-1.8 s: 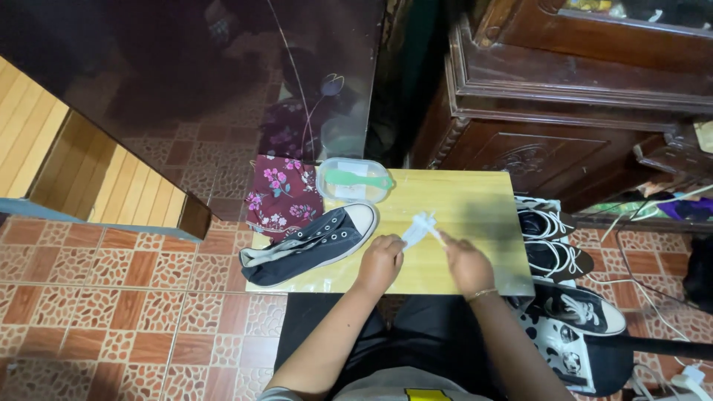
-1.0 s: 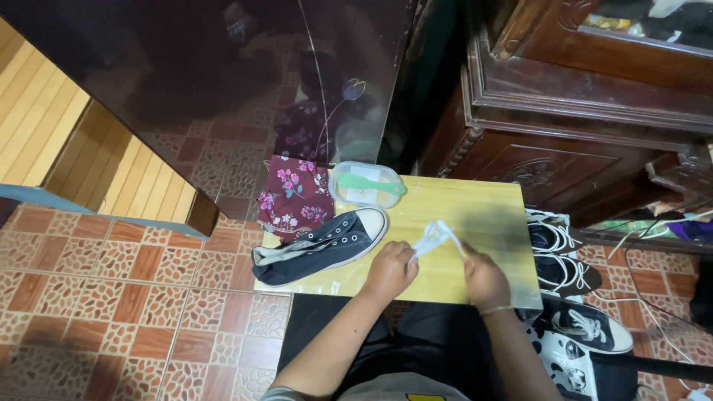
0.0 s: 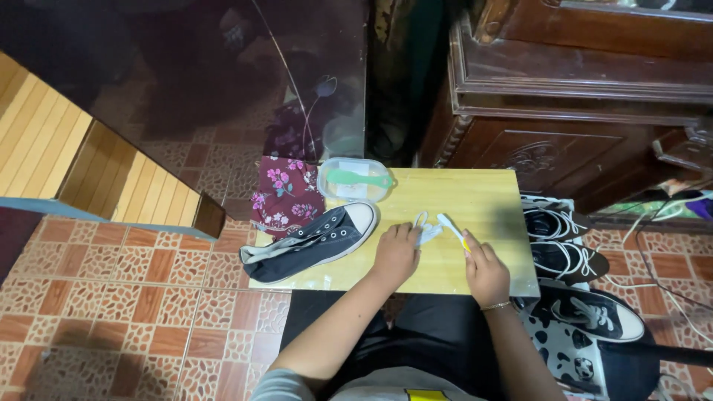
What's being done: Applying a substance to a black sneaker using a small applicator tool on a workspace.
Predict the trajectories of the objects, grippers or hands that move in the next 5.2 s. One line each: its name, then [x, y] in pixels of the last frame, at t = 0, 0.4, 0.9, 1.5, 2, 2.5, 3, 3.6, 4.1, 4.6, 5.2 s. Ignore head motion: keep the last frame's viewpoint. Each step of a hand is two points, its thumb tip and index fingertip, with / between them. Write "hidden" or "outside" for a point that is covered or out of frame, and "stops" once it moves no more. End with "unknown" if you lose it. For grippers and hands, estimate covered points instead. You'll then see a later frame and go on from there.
white and yellow toothbrush: [458, 234] [465, 234] [444, 240] [448, 237] [451, 237] [438, 249] [463, 239] [446, 248] [472, 240] stops
left hand: [418, 253]/[418, 229] [421, 239]/[422, 225] [417, 245]/[416, 238] [417, 246]/[416, 244] [414, 249]/[416, 244] [413, 249]/[413, 248] [412, 252]/[409, 251] [413, 253]/[409, 251] [417, 264]/[409, 251] [411, 237]/[408, 231] [413, 251]/[412, 234]
right hand: [469, 251]/[462, 232] [475, 249]/[469, 231] [461, 251]/[449, 236] [457, 254]/[454, 235] [460, 253]/[457, 237] [447, 265]/[446, 254] [470, 256]/[468, 242] [450, 261]/[454, 258] [480, 257]/[477, 240] stops

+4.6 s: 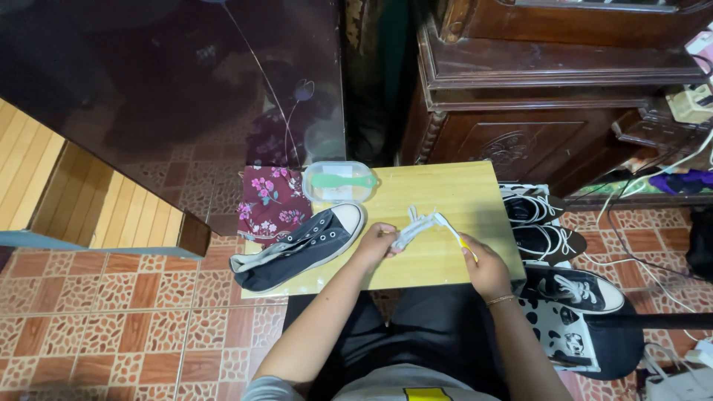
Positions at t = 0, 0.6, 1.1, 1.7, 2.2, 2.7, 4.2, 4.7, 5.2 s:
black unlaced sneaker: [300, 247] [300, 247] [300, 247] [300, 247] [300, 247] [300, 247] [309, 240] [308, 242] [332, 253]
white and yellow toothbrush: [457, 236] [456, 237] [457, 239] [436, 231] [458, 232] [462, 227] [375, 183] [388, 182] [441, 213]
white shoelace: [413, 228] [412, 227] [404, 227] [398, 224] [415, 218] [441, 178] [414, 171] stops
left hand: [398, 234]/[394, 229] [401, 248]/[398, 231] [401, 258]/[401, 234] [390, 245]/[389, 245] [396, 234]/[395, 233] [413, 181]/[417, 174] [280, 263]/[260, 253] [279, 259]/[254, 250] [286, 259]/[281, 270]
right hand: [464, 248]/[459, 233] [462, 250]/[458, 235] [461, 252]/[459, 237] [444, 245]/[440, 231] [464, 243]/[467, 235] [465, 237]/[473, 232] [396, 180]/[390, 178] [403, 186]/[401, 183] [455, 235]/[450, 226]

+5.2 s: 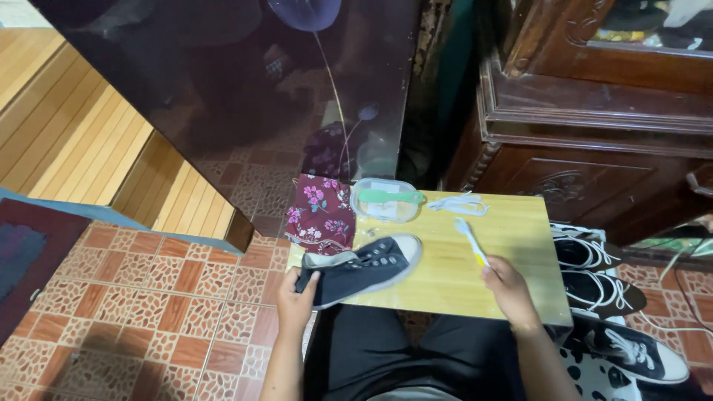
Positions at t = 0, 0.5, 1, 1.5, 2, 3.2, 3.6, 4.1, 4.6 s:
black unlaced sneaker: [361, 271] [454, 262] [447, 255] [450, 260] [448, 258] [450, 263] [452, 265] [455, 271] [458, 271]
white and yellow toothbrush: [474, 245] [490, 284] [472, 291] [470, 289] [435, 304] [482, 293] [498, 290] [513, 292] [494, 307]
left hand: [316, 271]/[311, 280] [405, 255]/[404, 259] [398, 254]/[403, 253] [403, 263]/[404, 252] [399, 259]/[402, 251] [403, 266]/[404, 259] [405, 270]/[405, 261] [414, 279]/[409, 263] [415, 281]/[408, 275]
right hand: [486, 269]/[482, 259] [497, 322]/[500, 301] [487, 326]/[483, 296] [490, 320]/[481, 295] [458, 334]/[449, 307] [501, 322]/[496, 299] [520, 319]/[516, 306] [530, 325]/[525, 302] [508, 340]/[506, 325]

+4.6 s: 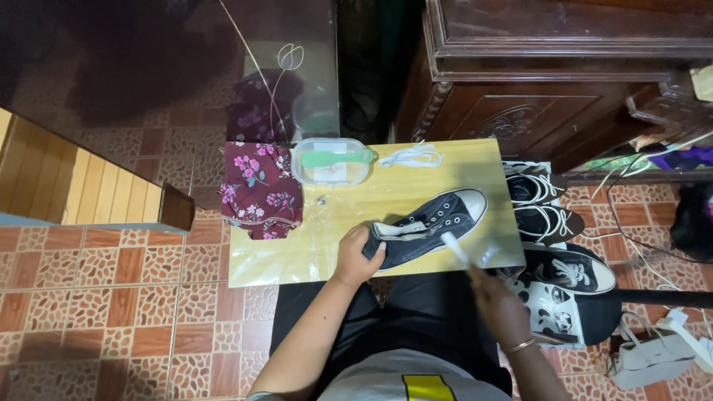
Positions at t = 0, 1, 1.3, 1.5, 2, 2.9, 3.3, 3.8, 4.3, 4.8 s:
white and yellow toothbrush: [462, 256] [438, 267] [453, 254] [427, 261] [384, 179] [450, 224] [455, 240] [445, 242] [435, 258] [421, 249]
left hand: [383, 245]/[375, 239] [416, 286]/[425, 285] [392, 263]/[408, 213] [392, 264]/[406, 209] [398, 267]/[401, 216] [387, 266]/[390, 216] stops
right hand: [477, 287]/[474, 272] [454, 295]/[450, 275] [466, 284]/[465, 266] [446, 289]/[437, 267] [410, 190]/[402, 179] [452, 241]/[456, 228] [463, 257]/[466, 248] [457, 264]/[452, 254] [445, 275]/[444, 275] [427, 265]/[429, 257]

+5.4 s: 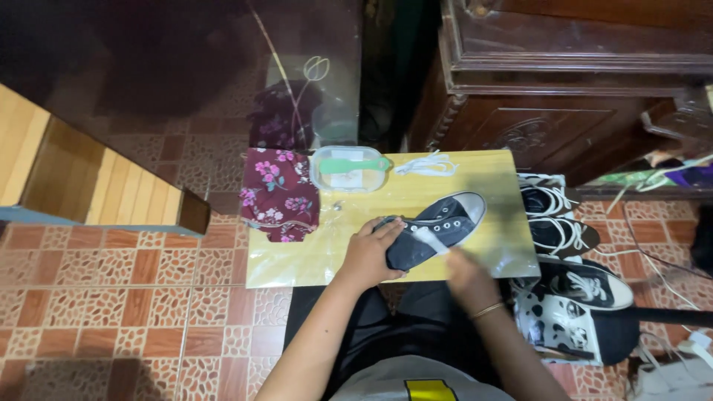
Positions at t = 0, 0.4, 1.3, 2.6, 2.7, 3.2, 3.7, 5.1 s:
white and yellow toothbrush: [441, 247] [433, 260] [407, 263] [407, 262] [417, 257] [421, 253] [428, 245] [431, 245]
right hand: [453, 266]/[447, 257] [446, 276]/[445, 267] [414, 273]/[411, 267] [414, 273]/[415, 270] [422, 267]/[424, 266] [429, 263]/[428, 261] [434, 255]/[434, 255] [442, 253]/[440, 253]

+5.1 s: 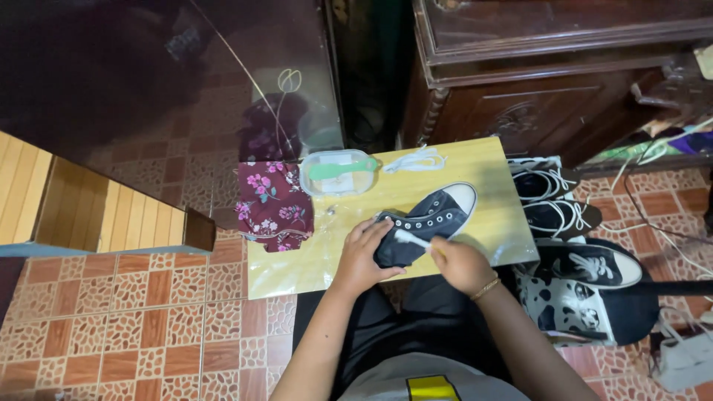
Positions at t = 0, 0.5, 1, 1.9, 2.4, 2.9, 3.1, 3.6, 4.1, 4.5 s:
white and yellow toothbrush: [423, 244] [442, 241] [424, 248] [448, 240] [482, 221] [479, 222] [486, 215] [483, 198] [451, 219] [453, 223]
left hand: [403, 275]/[393, 224] [403, 271]/[393, 222] [406, 271]/[393, 220] [396, 248]/[395, 224] [395, 249]/[398, 229] [390, 255]/[357, 224] [381, 250]/[370, 225] [383, 261]/[381, 251] stops
right hand: [434, 252]/[433, 251] [449, 250]/[450, 243] [431, 259]/[433, 258] [452, 253]/[454, 250] [487, 236]/[492, 239] [478, 236]/[484, 227] [486, 232]/[490, 225] [491, 213]/[489, 202] [460, 233]/[461, 227] [459, 235]/[458, 225]

